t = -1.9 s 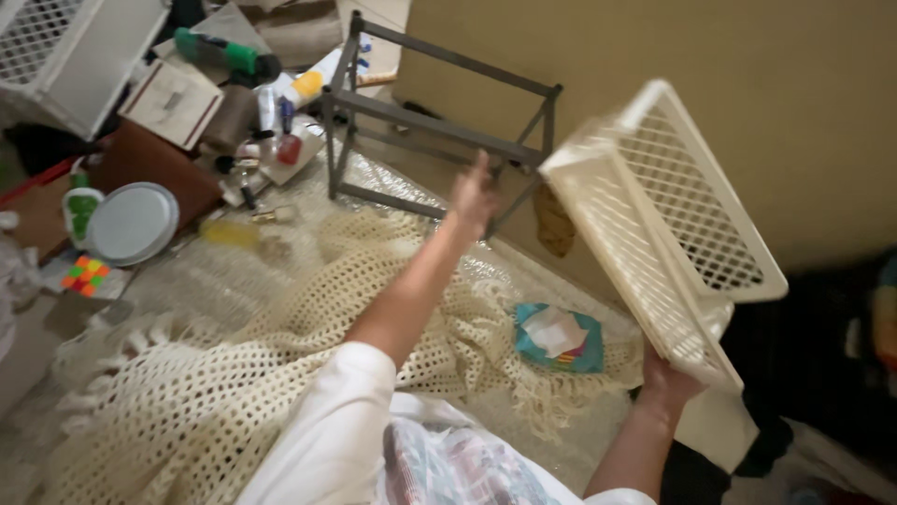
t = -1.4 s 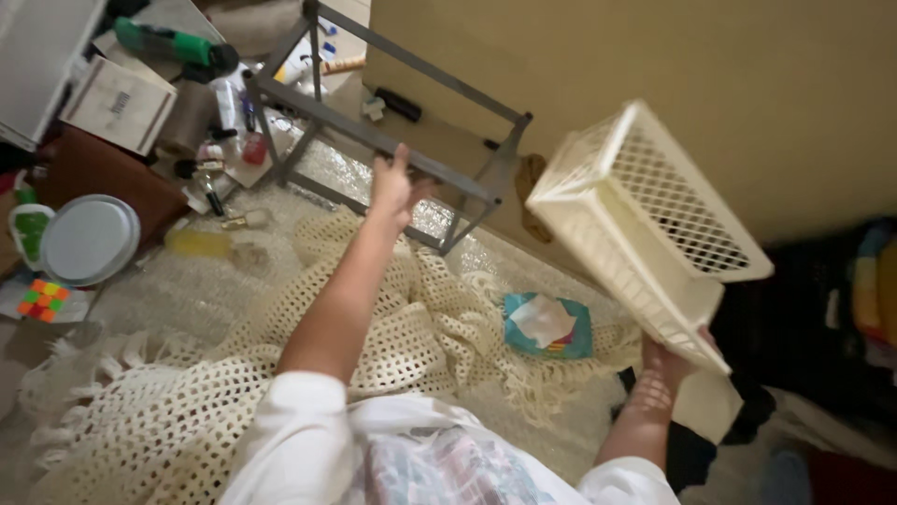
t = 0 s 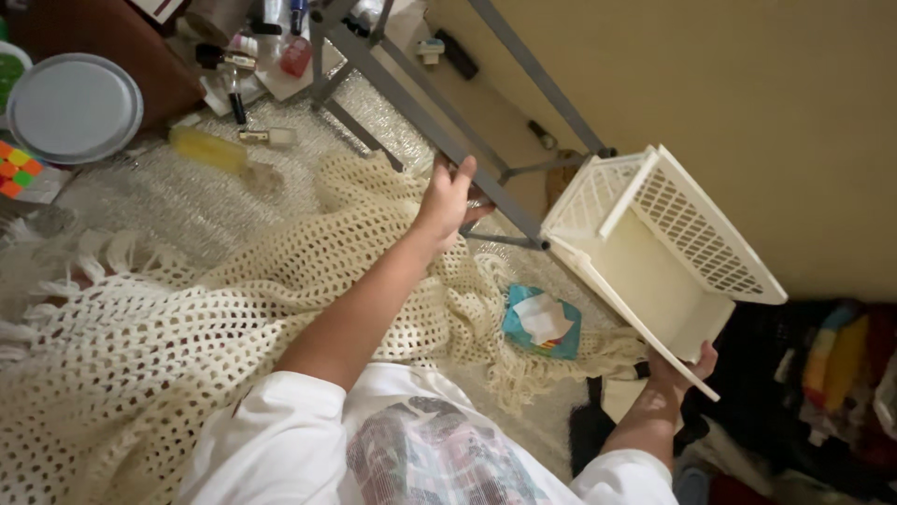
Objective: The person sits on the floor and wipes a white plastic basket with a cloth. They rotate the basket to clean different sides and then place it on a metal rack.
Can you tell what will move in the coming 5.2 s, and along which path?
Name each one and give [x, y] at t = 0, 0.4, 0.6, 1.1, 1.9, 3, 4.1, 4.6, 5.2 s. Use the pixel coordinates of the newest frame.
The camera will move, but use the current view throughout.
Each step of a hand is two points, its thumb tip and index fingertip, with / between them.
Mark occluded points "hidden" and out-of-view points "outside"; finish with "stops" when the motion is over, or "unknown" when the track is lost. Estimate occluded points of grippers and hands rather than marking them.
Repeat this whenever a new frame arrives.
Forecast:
gray metal rack: [460, 119] [457, 126] [458, 128] [463, 126] [458, 130] [470, 145] hidden hidden hidden
white plastic lattice basket: [659, 267] [688, 265] [685, 261] [675, 255] [671, 268] [686, 280] [335, 58] [349, 56] [358, 48]
left hand: [470, 158]/[461, 143] [478, 165]/[473, 154] [483, 170]/[474, 154] [486, 166]/[482, 155] [480, 170]/[477, 158] [488, 184]/[483, 170] unknown
right hand: [715, 339]/[705, 307] [761, 345]/[745, 311] [756, 336]/[740, 303] [744, 330]/[726, 297] [720, 349]/[708, 311] [739, 370]/[731, 332] [423, 133]/[394, 108] [448, 126]/[423, 105] [462, 119]/[438, 98]

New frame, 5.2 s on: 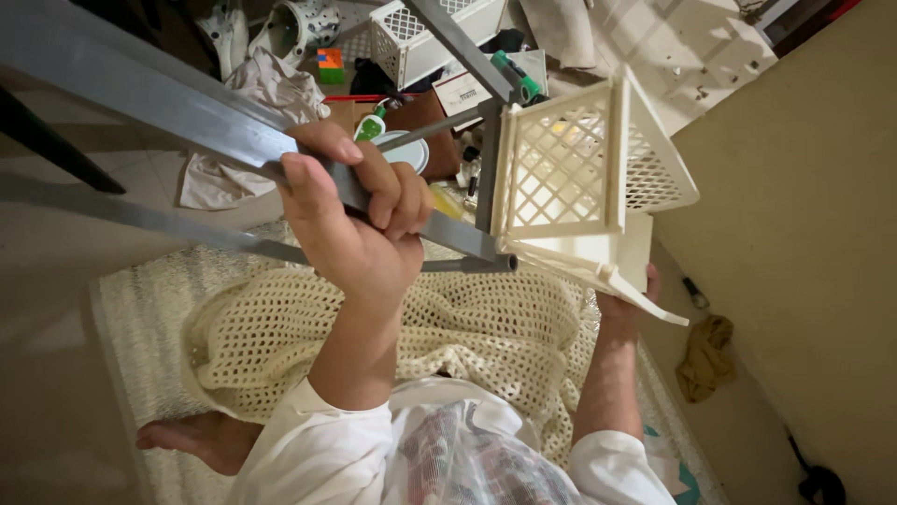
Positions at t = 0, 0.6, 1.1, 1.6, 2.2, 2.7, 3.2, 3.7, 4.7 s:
gray metal rack: [266, 126] [285, 128] [298, 127] [294, 124] [312, 128] [319, 136] [340, 146] [352, 120] [389, 167]
white plastic lattice basket: [589, 189] [601, 187] [612, 187] [602, 189] [591, 191] [595, 198] [621, 211] [632, 210] [651, 134]
left hand: [286, 167]/[355, 171] [314, 153]/[375, 162] [327, 148]/[387, 158] [324, 146]/[387, 157] [354, 155]/[406, 162] [358, 161]/[409, 172] [401, 196]/[444, 197] [359, 133]/[421, 142] [400, 206]/[412, 200]
right hand: [651, 264]/[636, 242] [657, 276]/[647, 267] [656, 275]/[642, 257] [657, 278]/[644, 258] [647, 274]/[629, 253] [651, 280]/[635, 258] [648, 285]/[631, 258] [677, 299]/[661, 266] [617, 203]/[608, 187]

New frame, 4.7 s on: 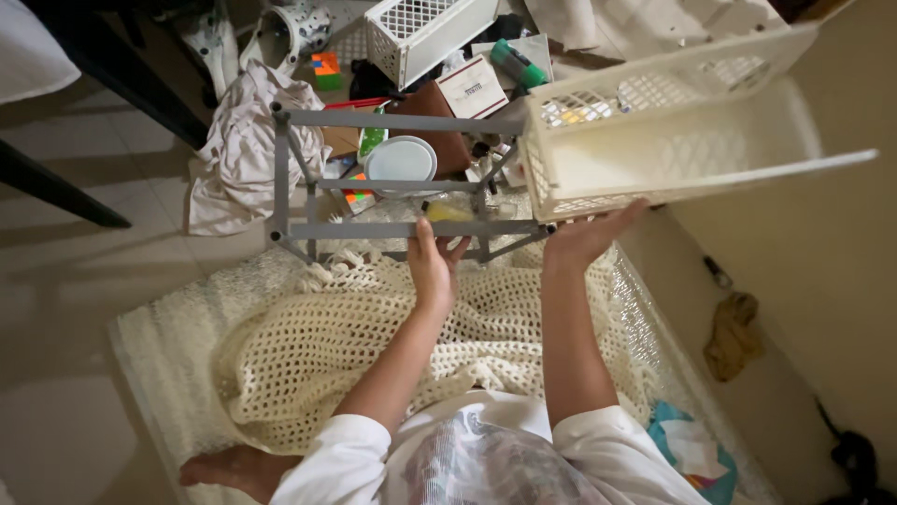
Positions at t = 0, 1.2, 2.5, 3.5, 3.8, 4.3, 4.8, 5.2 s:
gray metal rack: [406, 182] [419, 180] [419, 176] [417, 169] [418, 171] [418, 164] [413, 162] [411, 166]
white plastic lattice basket: [673, 133] [655, 146] [686, 134] [665, 173] [663, 176] [665, 174] [671, 182] [653, 179]
left hand: [420, 221]/[431, 214] [469, 136]/[479, 110] [482, 132]/[495, 104] [528, 164]/[549, 141] [527, 174]/[545, 140] [532, 166]/[547, 142] [538, 168]/[545, 129] [534, 159]/[545, 138]
right hand: [641, 206]/[629, 188] [630, 191]/[640, 187] [595, 178]/[655, 189] [625, 220]/[643, 236] [606, 212]/[637, 235] [624, 217]/[657, 240] [636, 222]/[662, 243] [622, 216]/[649, 240]

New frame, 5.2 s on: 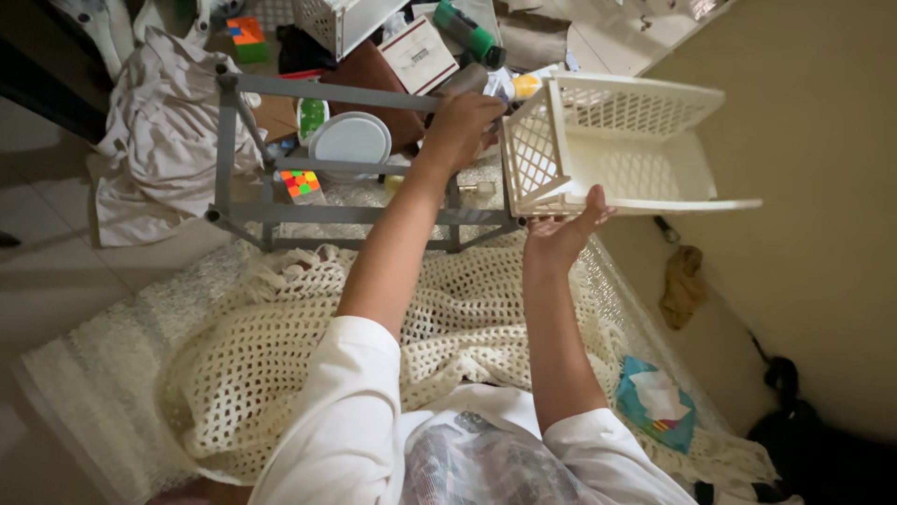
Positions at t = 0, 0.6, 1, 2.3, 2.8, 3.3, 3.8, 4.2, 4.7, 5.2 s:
gray metal rack: [364, 163] [355, 159] [352, 162] [355, 174] [355, 174] [355, 174] [277, 182] [293, 186] [307, 178] [555, 159]
white plastic lattice basket: [619, 149] [611, 142] [592, 151] [582, 139] [579, 130] [450, 124] [354, 111] [277, 92] [310, 77] [662, 106]
left hand: [493, 134]/[504, 109] [497, 134]/[504, 110] [497, 135]/[502, 113] [470, 62]/[486, 58] [512, 87]/[481, 62] [299, 62]/[245, 37] outside/[67, 133] [32, 125]/[112, 109] [31, 101]/[82, 73] [488, 5]/outside
right hand: [594, 193]/[615, 209] [598, 183]/[617, 196] [598, 193]/[590, 190] [558, 188]/[591, 206] [539, 194]/[573, 192] [636, 214]/[628, 190] [532, 179]/[509, 149] [485, 161]/[457, 136] [491, 172]/[468, 159] [717, 229]/[702, 196]

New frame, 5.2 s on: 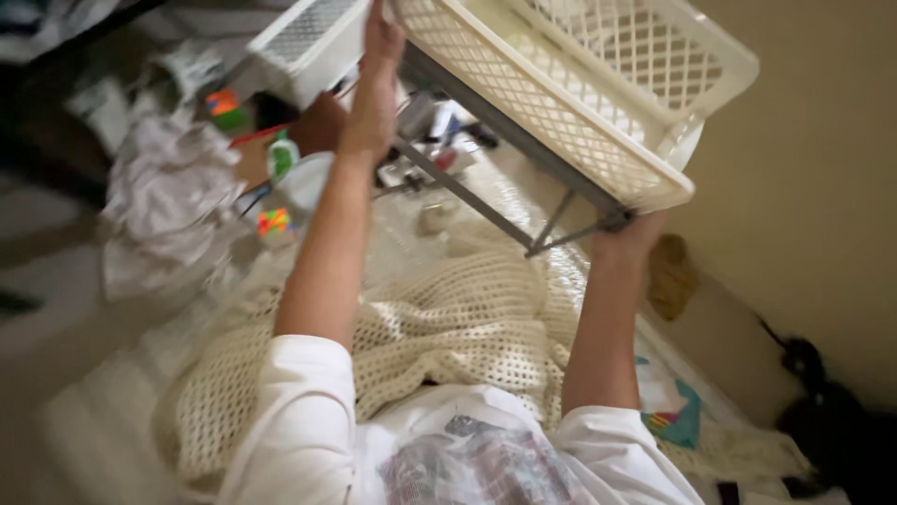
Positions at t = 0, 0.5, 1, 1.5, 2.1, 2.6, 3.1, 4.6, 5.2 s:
gray metal rack: [505, 154] [543, 158] [562, 163] stops
white plastic lattice basket: [568, 84] [619, 94] [633, 97] stops
white plastic lattice basket: [308, 42] [308, 42] [308, 42] [308, 42] outside [374, 87] [473, 100] [353, 170] [338, 181]
small crumpled wiping cloth: [435, 219] [435, 219] [435, 219] [435, 219] [435, 219] hidden hidden [429, 230] [431, 142]
left hand: [390, 37]/outside [546, 153]/[541, 128] [492, 159]/[493, 149] [323, 102]/[317, 97] [274, 63]/[270, 72] [345, 172]/[335, 157] [410, 224]/[347, 177] [308, 261]/[237, 252] [325, 238]/[210, 208]
right hand: [668, 184]/[648, 158] [660, 202]/[658, 192] [525, 192]/[566, 173] [361, 145]/[360, 126] [354, 126]/[350, 117] [404, 110]/[411, 91] [476, 162]/[522, 123] [417, 241]/[409, 227] [425, 146]/[432, 135]

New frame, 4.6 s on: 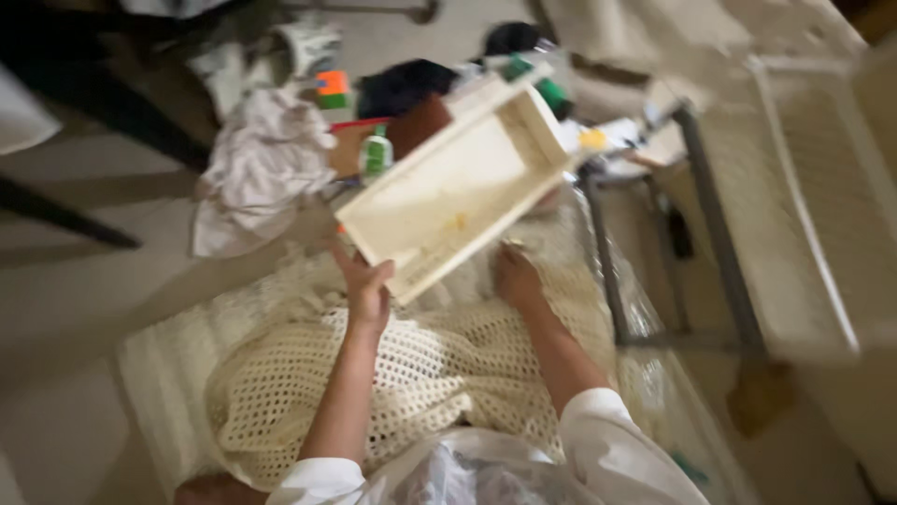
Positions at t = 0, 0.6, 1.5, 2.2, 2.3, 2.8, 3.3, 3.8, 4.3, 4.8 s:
white plastic lattice basket: [455, 189] [455, 209] [504, 217] [537, 218] [539, 219] [522, 212] [517, 210] [549, 203] [563, 231] [518, 214]
small crumpled wiping cloth: [507, 255] [535, 176] hidden hidden hidden hidden [496, 215] hidden hidden hidden
left hand: [388, 263]/[327, 233] [414, 261]/[319, 203] [431, 259]/[386, 186] [417, 266]/[360, 173] [416, 266]/[356, 174] [440, 268]/[373, 185] [438, 276]/[362, 180] [430, 259]/[397, 183] [445, 261]/[393, 180] [447, 261]/[391, 188]
right hand: [493, 264]/[489, 248] [533, 180]/[544, 170] [410, 254]/[396, 244] [412, 232]/[405, 219] [422, 222]/[420, 211] [451, 235]/[452, 226] [491, 216]/[486, 214] [440, 197]/[427, 181] [454, 251]/[449, 248] [493, 186]/[486, 160]

